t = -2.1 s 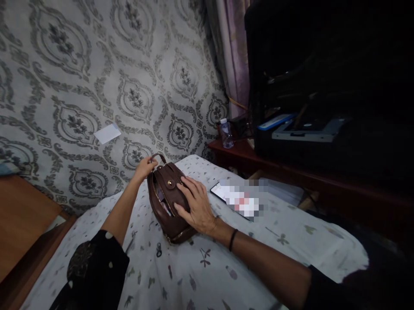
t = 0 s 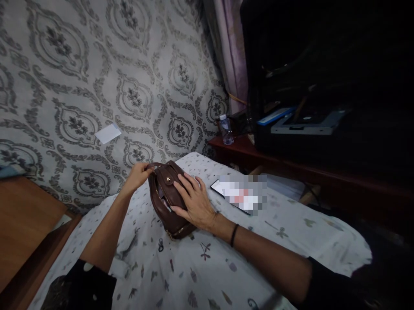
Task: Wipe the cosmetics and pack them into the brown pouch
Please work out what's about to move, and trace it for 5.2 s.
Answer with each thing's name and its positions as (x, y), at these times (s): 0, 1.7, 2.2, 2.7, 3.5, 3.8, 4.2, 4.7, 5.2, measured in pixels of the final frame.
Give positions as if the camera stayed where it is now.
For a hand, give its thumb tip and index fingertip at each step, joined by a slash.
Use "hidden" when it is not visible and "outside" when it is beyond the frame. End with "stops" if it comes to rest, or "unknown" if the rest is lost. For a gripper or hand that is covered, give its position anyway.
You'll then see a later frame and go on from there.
left hand: (155, 168)/(152, 173) (156, 169)/(153, 174) (153, 176)/(153, 176) (154, 170)/(154, 176) (171, 169)/(168, 170) (173, 167)/(169, 172) (177, 169)/(171, 174) (161, 176)/(159, 175) (156, 176)/(154, 179)
right hand: (171, 207)/(173, 184) (174, 209)/(173, 188) (172, 212)/(172, 188) (172, 211)/(173, 188) (182, 196)/(184, 176) (182, 196)/(188, 175) (182, 196)/(189, 175) (174, 202)/(188, 176) (175, 202)/(187, 176)

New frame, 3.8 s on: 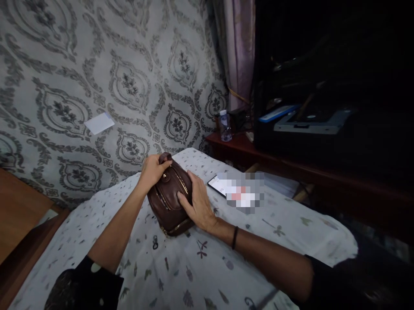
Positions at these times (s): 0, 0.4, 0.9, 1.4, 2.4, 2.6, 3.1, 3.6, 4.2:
left hand: (171, 162)/(166, 167) (175, 164)/(169, 169) (158, 171)/(155, 169) (153, 171)/(150, 174) (170, 169)/(169, 172) (173, 168)/(168, 173) (175, 175)/(175, 171) (177, 176)/(177, 168) (171, 167)/(173, 170)
right hand: (180, 193)/(187, 170) (180, 192)/(187, 171) (171, 198)/(186, 172) (172, 199)/(185, 172) (182, 192)/(185, 173) (180, 193)/(185, 173) (174, 196)/(183, 172) (181, 189)/(185, 172) (178, 200)/(189, 182)

